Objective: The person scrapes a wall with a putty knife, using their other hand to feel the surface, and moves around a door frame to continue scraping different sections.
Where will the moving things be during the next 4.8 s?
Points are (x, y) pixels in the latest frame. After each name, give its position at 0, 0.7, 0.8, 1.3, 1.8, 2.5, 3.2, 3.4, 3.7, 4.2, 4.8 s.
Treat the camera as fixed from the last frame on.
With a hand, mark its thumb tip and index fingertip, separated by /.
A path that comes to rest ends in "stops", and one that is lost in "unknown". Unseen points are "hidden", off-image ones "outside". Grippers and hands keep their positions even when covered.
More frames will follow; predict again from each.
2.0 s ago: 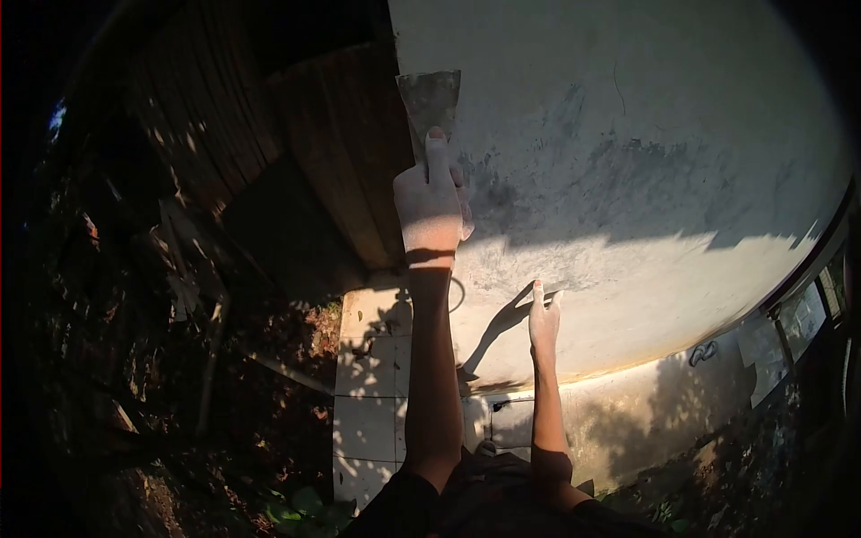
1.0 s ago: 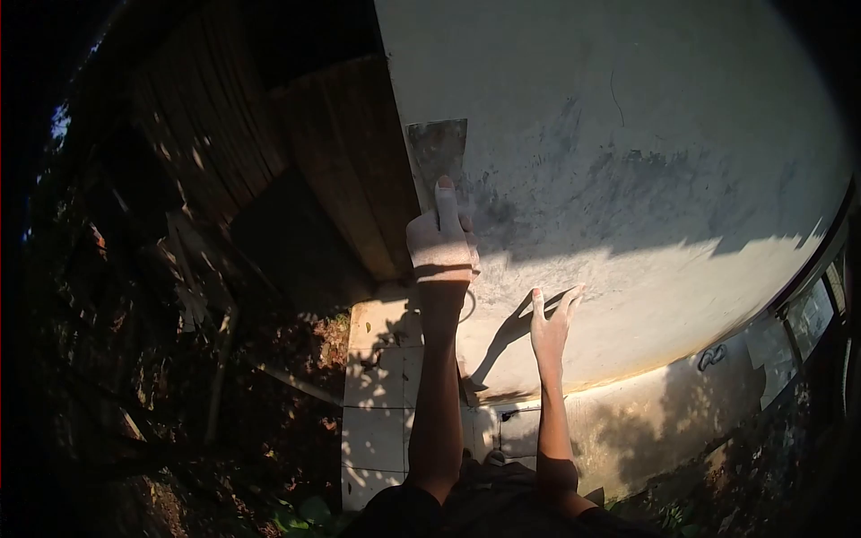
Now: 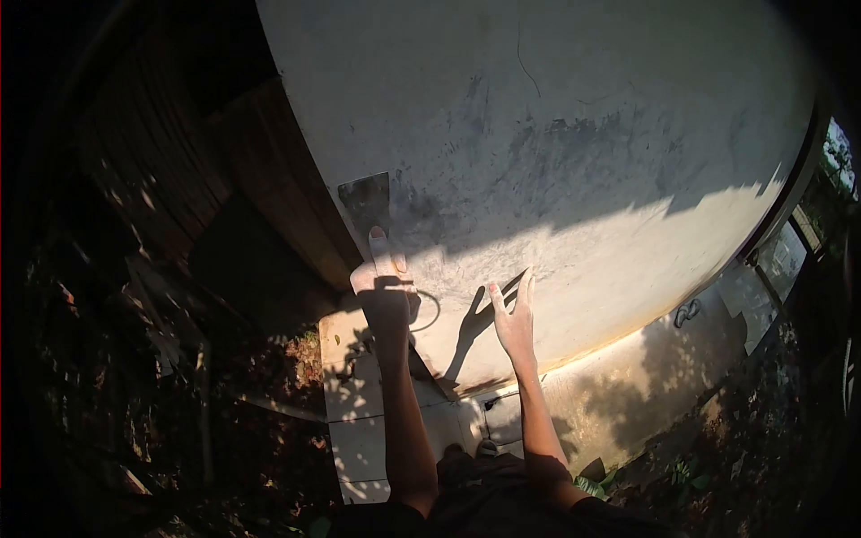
metal putty knife with yellow handle: (373, 221) (366, 227) (340, 172) (346, 185) (363, 224) (421, 335) (411, 295) (424, 341) (426, 339) (413, 316) (422, 329)
left hand: (383, 255)/(400, 277) (376, 256)/(396, 289) (371, 260)/(382, 280) (366, 259)/(385, 298) (372, 250)/(392, 276) (422, 333)/(435, 347) (411, 325)/(427, 340) (428, 342)/(435, 366) (428, 342)/(439, 366) (414, 321)/(422, 347) (424, 326)/(432, 351)

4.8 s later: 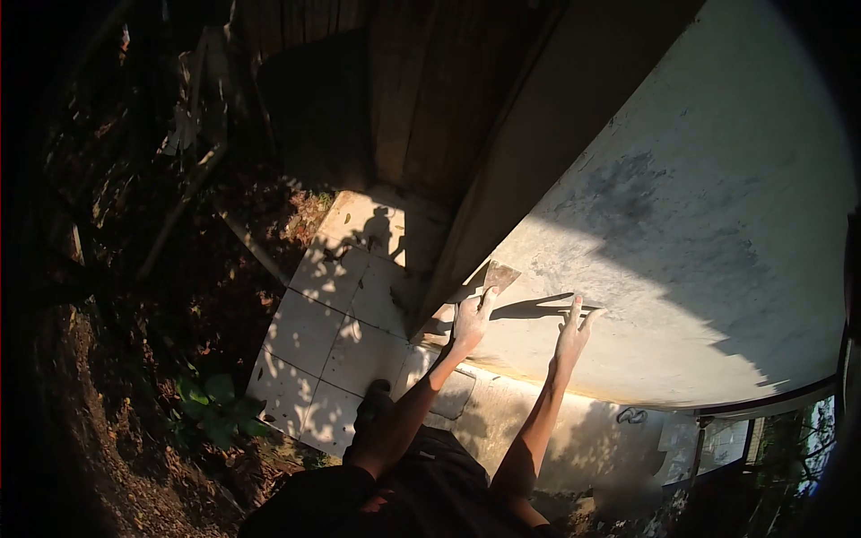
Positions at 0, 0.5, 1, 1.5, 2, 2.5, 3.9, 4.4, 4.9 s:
metal putty knife with yellow handle: (494, 285) (509, 273) (525, 267) (538, 248) (551, 232) (543, 252) (579, 272) (564, 309) (561, 312)
left hand: (500, 286)/(484, 310) (511, 277)/(495, 303) (525, 275)/(509, 303) (536, 261)/(518, 295) (548, 248)/(522, 280) (538, 266)/(510, 292) (576, 279)/(556, 312) (525, 282)/(519, 294) (506, 277)/(508, 283)

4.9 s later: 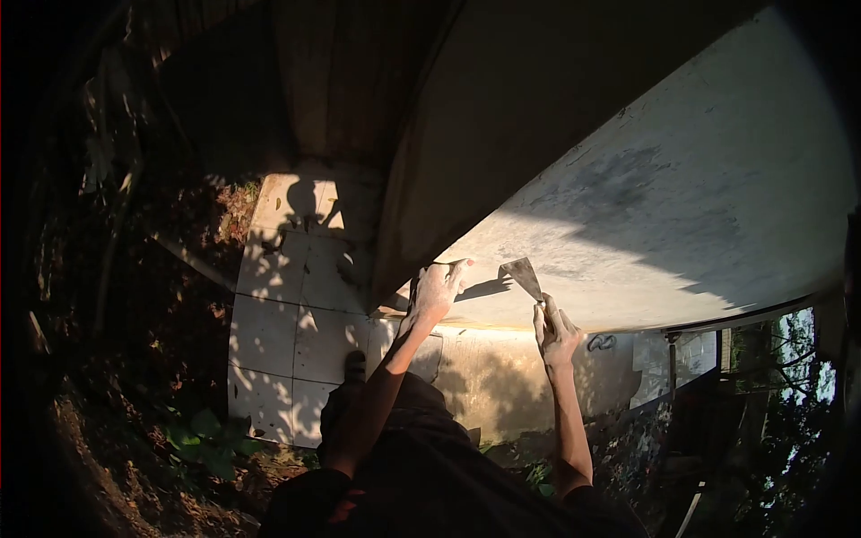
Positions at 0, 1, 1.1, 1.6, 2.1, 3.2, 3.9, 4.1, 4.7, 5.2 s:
metal putty knife with yellow handle: (533, 289) (524, 290) (539, 293) (538, 298) (545, 293) (525, 289) (530, 295) (532, 293) (576, 309) (612, 296)
left hand: (468, 262)/(469, 264) (464, 264)/(465, 267) (463, 265)/(462, 267) (469, 263)/(450, 297) (471, 260)/(459, 286) (471, 260)/(459, 287) (467, 261)/(460, 286) (459, 261)/(452, 282) (504, 289)/(479, 276) (599, 315)/(612, 289)
right hand: (536, 307)/(544, 290) (533, 311)/(540, 296) (538, 313)/(547, 298) (536, 319)/(548, 306) (546, 311)/(556, 297) (530, 311)/(542, 295) (529, 318)/(541, 302) (531, 316)/(543, 301) (570, 321)/(562, 308) (607, 303)/(606, 293)

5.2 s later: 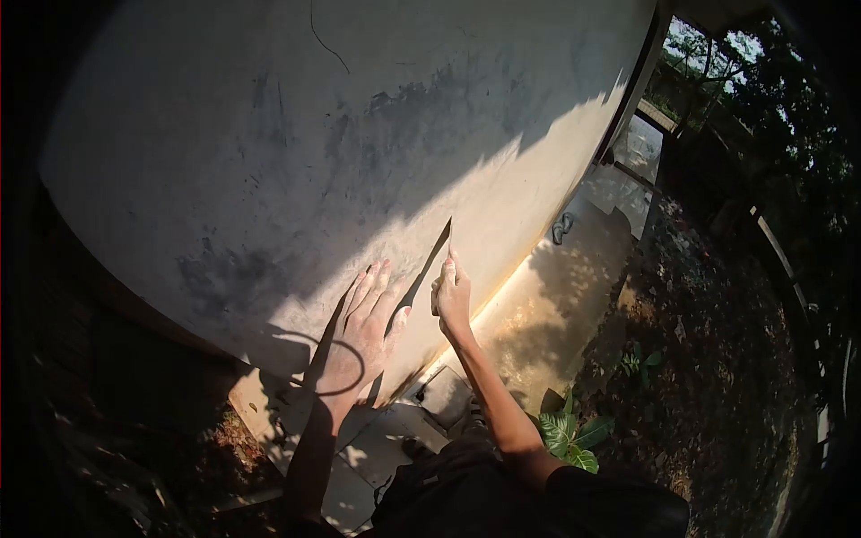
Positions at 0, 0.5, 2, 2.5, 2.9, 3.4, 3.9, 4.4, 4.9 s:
metal putty knife with yellow handle: (451, 247) (488, 214) (509, 193) (540, 170) (566, 134) (575, 122) (590, 101) (599, 100) (595, 106)
left hand: (406, 312)/(398, 277) (441, 267)/(446, 223) (505, 193)/(513, 161) (530, 171)/(532, 142) (537, 153)/(535, 126) (541, 159)/(538, 135) (537, 160)/(536, 142) (546, 156)/(545, 145) (550, 155)/(549, 149)
right hand: (449, 260)/(448, 248) (487, 226)/(479, 220) (513, 206)/(513, 194) (538, 182)/(537, 176) (565, 143)/(565, 138) (580, 127)/(577, 123) (592, 109)/(588, 109) (600, 106)/(596, 105) (600, 110)/(595, 110)

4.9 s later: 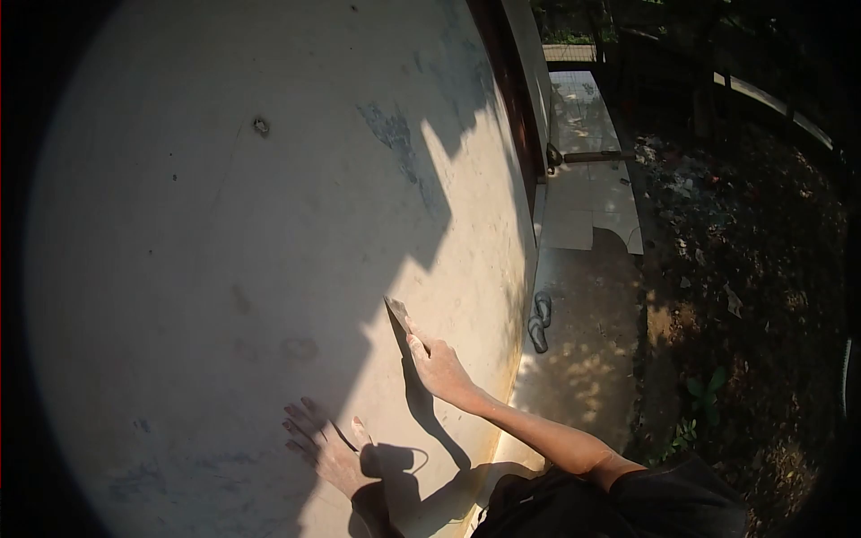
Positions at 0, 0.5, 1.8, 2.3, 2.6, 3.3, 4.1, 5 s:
metal putty knife with yellow handle: (402, 320) (427, 273) (476, 163) (483, 150) (489, 135) (497, 122) (501, 127) (506, 141)
left hand: (384, 477)/(375, 471) (390, 455)/(386, 453) (404, 249)/(387, 235) unknown
right hand: (413, 334)/(413, 319) (430, 297)/(432, 281) (477, 170)/(476, 176) (485, 153)/(482, 168) (490, 140)/(486, 150) (499, 124)/(497, 135) (506, 125)/(501, 129) (512, 144)/(510, 151)

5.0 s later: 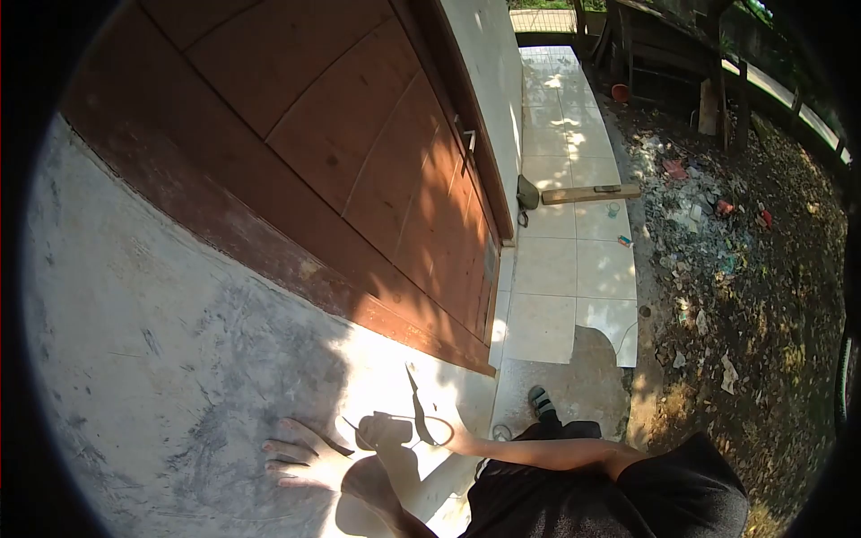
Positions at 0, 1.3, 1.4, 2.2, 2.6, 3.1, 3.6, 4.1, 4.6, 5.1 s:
metal putty knife with yellow handle: (421, 390) (433, 409) (428, 407) (430, 405) (475, 384) (561, 224) (584, 168) (564, 127) (548, 94) (528, 80)
left hand: (336, 412)/(282, 417) (364, 373)/(303, 378) unknown
right hand: (432, 409)/(430, 413) (431, 402)/(426, 411) (425, 408)/(425, 418) (430, 399)/(431, 418) (484, 367)/(486, 383) (570, 228)/(573, 255) (591, 172)/(592, 186) (571, 129)/(562, 127) (556, 99)/(552, 105) (537, 82)/(529, 81)

